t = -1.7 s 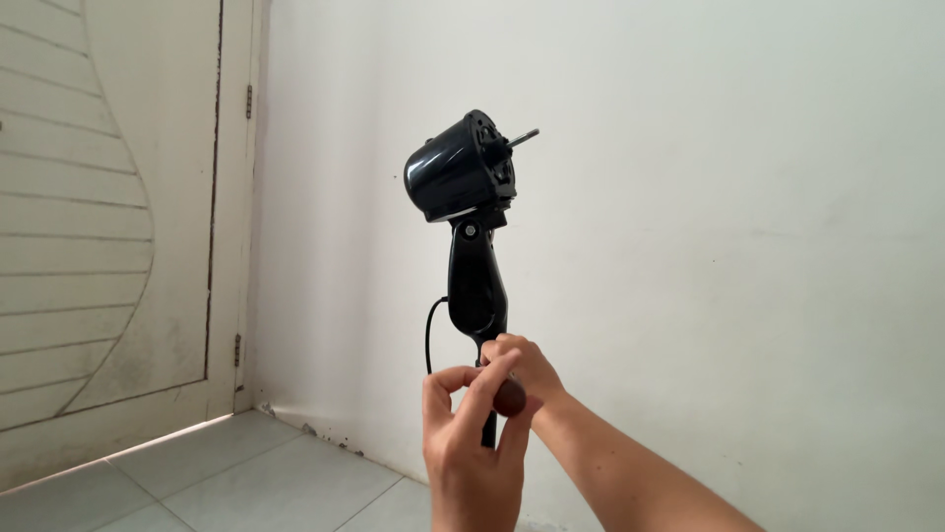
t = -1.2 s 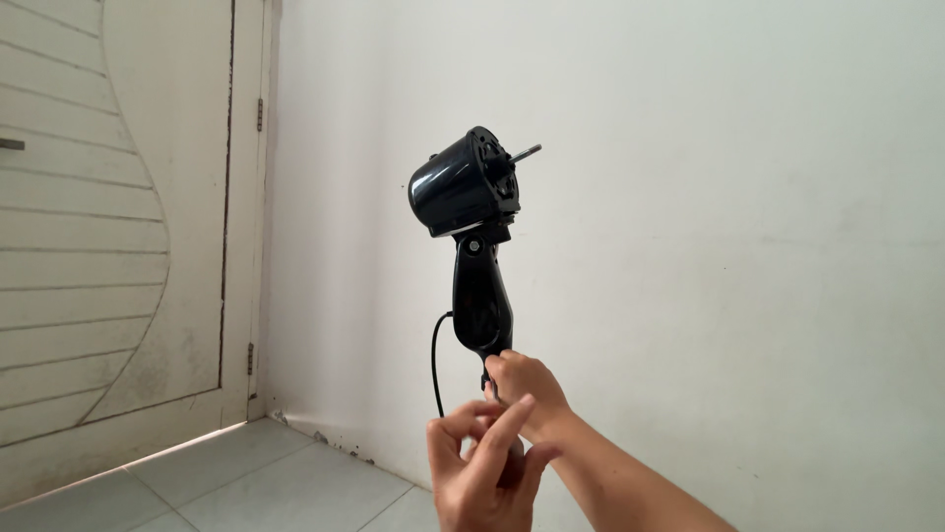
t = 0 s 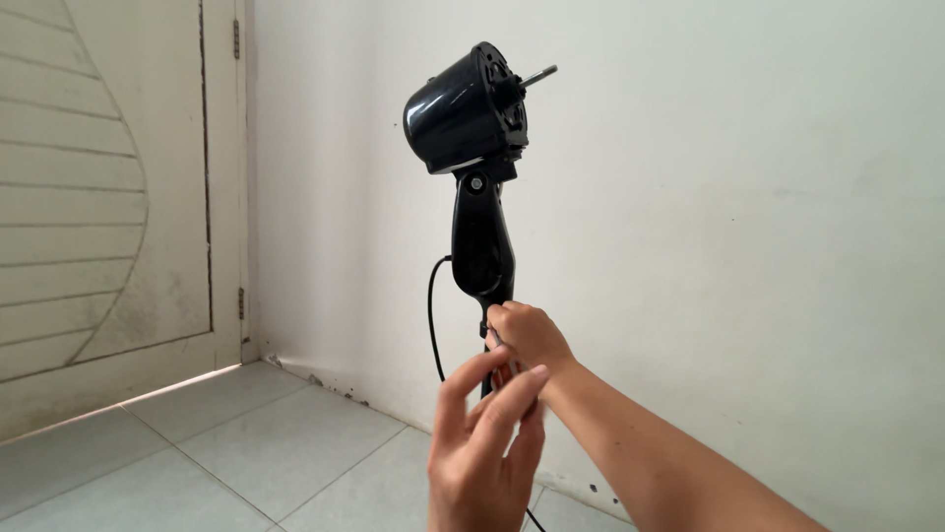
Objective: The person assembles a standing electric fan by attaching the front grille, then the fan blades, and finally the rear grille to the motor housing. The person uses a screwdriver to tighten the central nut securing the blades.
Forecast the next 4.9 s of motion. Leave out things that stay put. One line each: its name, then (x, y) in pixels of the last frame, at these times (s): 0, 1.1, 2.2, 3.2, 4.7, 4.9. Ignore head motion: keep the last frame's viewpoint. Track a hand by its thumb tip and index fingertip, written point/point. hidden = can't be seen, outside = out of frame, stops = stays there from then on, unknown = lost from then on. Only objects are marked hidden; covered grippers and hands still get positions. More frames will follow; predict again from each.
screwdriver with amber handle: (505, 375) (521, 366) (513, 362) (492, 381) (509, 407) (522, 397)
black fan stand with motor housing: (481, 254) (481, 254) (477, 230) (476, 241) (505, 256) (505, 256)
left hand: (537, 400)/(538, 368) (519, 377)/(542, 344) (532, 391)/(559, 365) (490, 292)/(478, 302) (521, 322)/(535, 313) (520, 323)/(532, 315)
right hand: (499, 336)/(507, 341) (503, 314)/(501, 329) (487, 328)/(485, 351) (474, 351)/(481, 369) (506, 364)/(511, 359) (508, 354)/(495, 349)

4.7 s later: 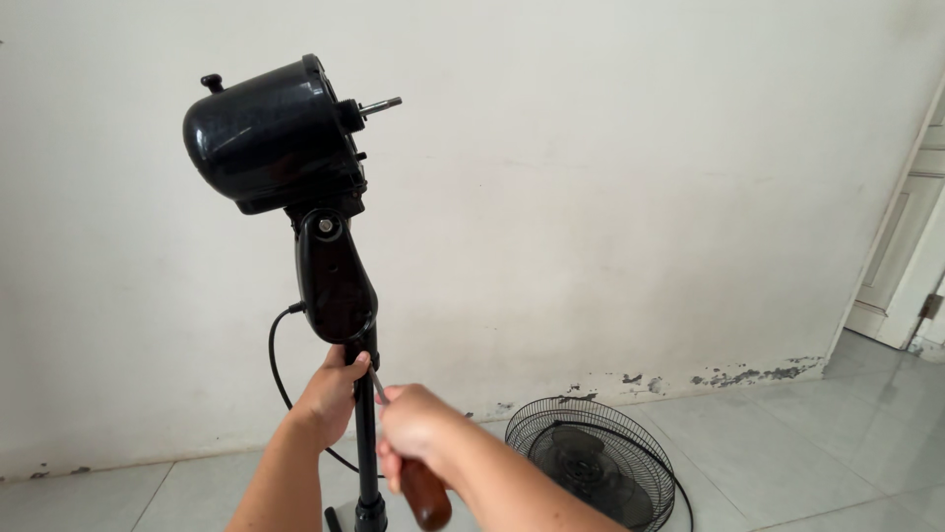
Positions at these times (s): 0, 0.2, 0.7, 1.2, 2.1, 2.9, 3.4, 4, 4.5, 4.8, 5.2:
screwdriver with amber handle: (406, 451) (420, 438) (409, 501) (422, 440) (430, 445) (393, 457) (398, 459) (405, 462) (435, 440) (437, 427) (445, 385)
black fan stand with motor housing: (337, 293) (334, 292) (335, 300) (331, 299) (326, 301) (321, 305) (320, 306) (315, 304) (311, 300) (302, 293) (249, 273)
left hand: (367, 353)/(368, 332) (366, 353)/(363, 335) (368, 362)/(356, 335) (366, 359)/(356, 337) (360, 360)/(352, 338) (358, 364)/(349, 338) (356, 367)/(347, 343) (356, 365)/(351, 342) (349, 367)/(331, 341) (338, 364)/(295, 339) (270, 320)/(182, 298)
right hand: (391, 413)/(380, 399) (390, 403)/(369, 402) (384, 433)/(380, 435) (397, 393)/(370, 408) (404, 455)/(408, 402) (373, 407)/(355, 411) (371, 424)/(366, 423) (378, 396)/(349, 410) (391, 394)/(385, 403) (409, 388)/(390, 394) (417, 344)/(397, 350)

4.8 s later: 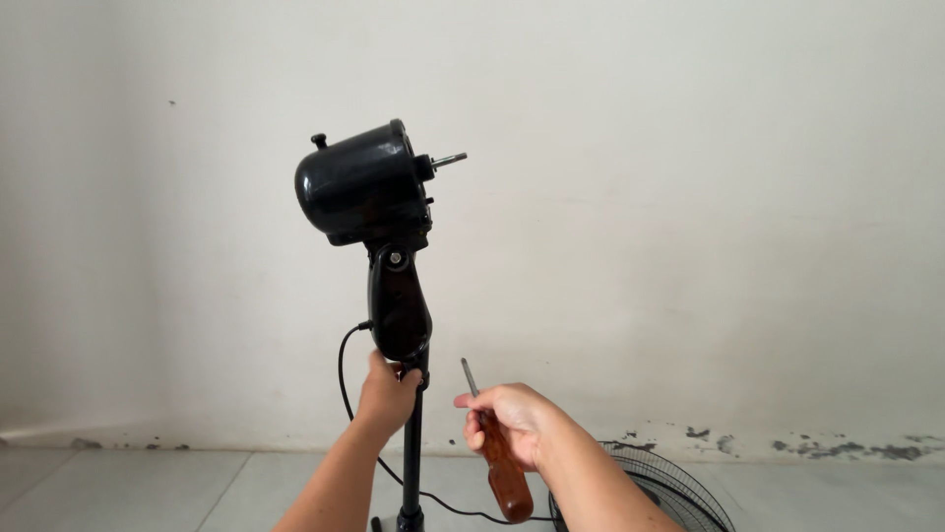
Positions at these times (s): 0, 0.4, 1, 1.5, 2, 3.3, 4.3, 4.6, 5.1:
screwdriver with amber handle: (495, 440) (505, 404) (487, 350) (458, 264) (443, 220) (471, 248) (488, 238) (489, 249) (480, 254)
black fan stand with motor housing: (399, 313) (356, 299) (361, 296) (361, 299) (367, 324) (378, 339) (403, 317) (413, 308) (411, 309)
left hand: (417, 373)/(385, 347) (371, 331)/(311, 307) (363, 258)/(296, 223) (368, 238)/(263, 186) (361, 201)/(260, 179) (418, 257)/(315, 153) (421, 305)/(378, 261) (426, 297)/(388, 253) (423, 298)/(388, 258)
right hand: (474, 402)/(457, 406) (484, 365)/(467, 368) (464, 311)/(447, 318) (445, 218)/(429, 225) (379, 146)/(378, 197) (427, 197)/(399, 196) (439, 205)/(448, 193) (441, 200)/(464, 190) (441, 211)/(457, 185)

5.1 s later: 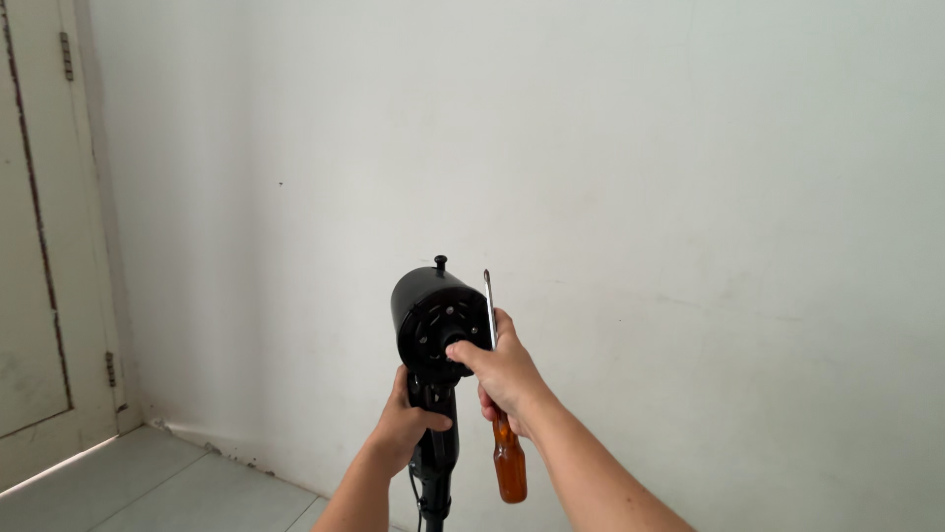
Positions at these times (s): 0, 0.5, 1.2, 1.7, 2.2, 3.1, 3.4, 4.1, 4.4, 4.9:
screwdriver with amber handle: (501, 402) (506, 400) (444, 417) (338, 514) outside outside outside (342, 514) (330, 531) (297, 449)
black fan stand with motor housing: (434, 433) (435, 422) (426, 395) (437, 402) (436, 399) (439, 407) (438, 404) (439, 402) (434, 403) (450, 396)
left hand: (447, 425)/(426, 365) (447, 419)/(413, 379) (431, 448)/(434, 433) (354, 520)/(346, 524) outside outside outside (366, 519)/outside (354, 527)/outside (321, 411)/(310, 464)
right hand: (456, 352)/(493, 311) (460, 342)/(494, 309) (456, 380)/(430, 396) (424, 416)/(465, 371) (428, 414)/(453, 395) (425, 425)/(457, 395) (429, 426)/(451, 409) (426, 432)/(464, 401) (422, 430)/(462, 395) (439, 414)/(469, 396)

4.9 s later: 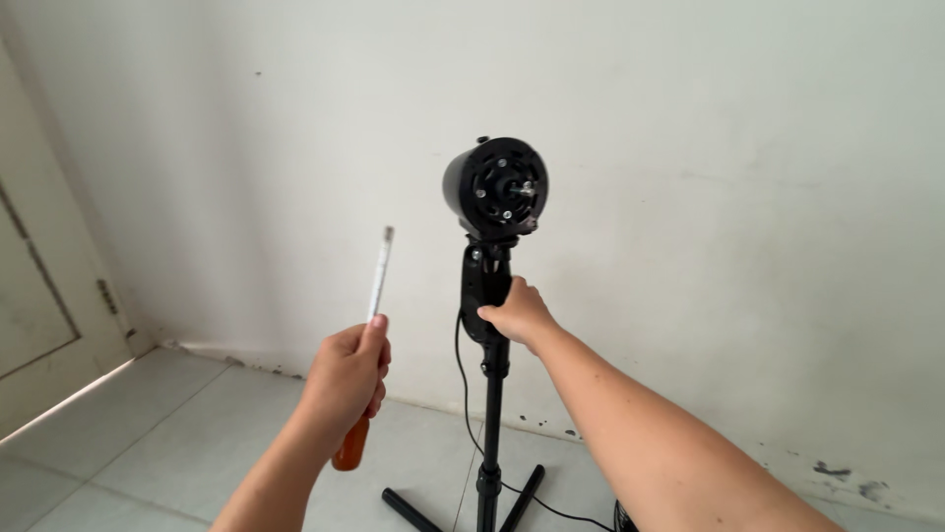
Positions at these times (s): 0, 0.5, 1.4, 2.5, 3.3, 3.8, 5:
screwdriver with amber handle: (366, 355) (456, 294) (744, 324) (730, 482) outside (649, 388) (587, 507)
black fan stand with motor housing: (487, 296) (556, 488) stops
black power cord with plug: (561, 513) (561, 513) (561, 513) (561, 513) (582, 528) (607, 394) (606, 481)
left hand: (381, 317)/(382, 367) (473, 285)/(494, 309) (720, 327)/(718, 325) (625, 452)/(624, 452) (592, 480)/(589, 480) (645, 451)/(622, 428) (588, 437)/(581, 426)
right hand: (481, 313)/(505, 293) (509, 328)/(490, 315) (712, 369)/(702, 366) (712, 494)/(707, 492) outside (634, 407)/(634, 403) (611, 529)/(603, 507)

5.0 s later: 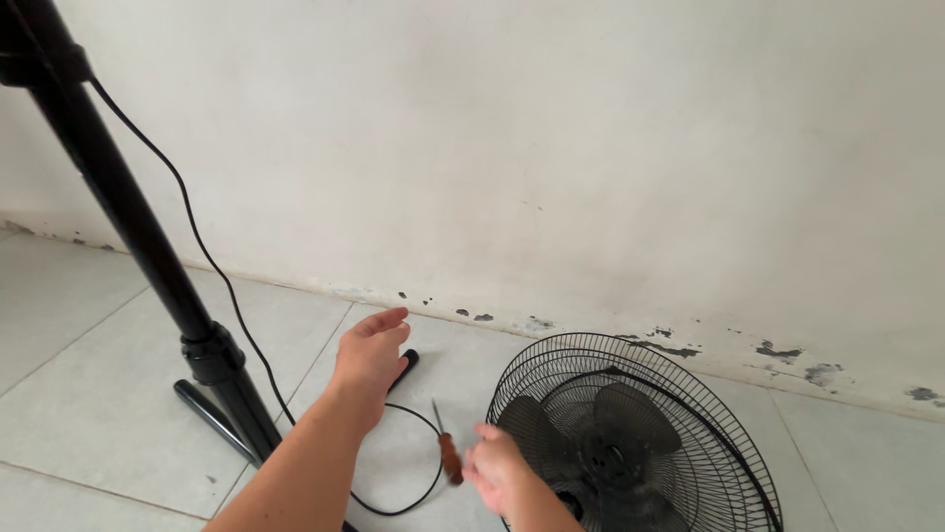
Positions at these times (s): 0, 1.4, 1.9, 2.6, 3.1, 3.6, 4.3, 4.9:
black fan stand with motor housing: (111, 185) (111, 185) (111, 185) (111, 185) (111, 185) (111, 185) (111, 185) outside
round black wire rear grille: (620, 458) (626, 469) (627, 459) (613, 310) (508, 30) outside hidden outside
left hand: (403, 332)/(405, 314) (535, 438)/(495, 417) (519, 469)/(524, 481) (417, 265)/(427, 286) outside unknown
right hand: (477, 458)/(479, 427) (668, 456)/(671, 445) (661, 462)/(662, 450) (751, 291)/(764, 269) outside unknown

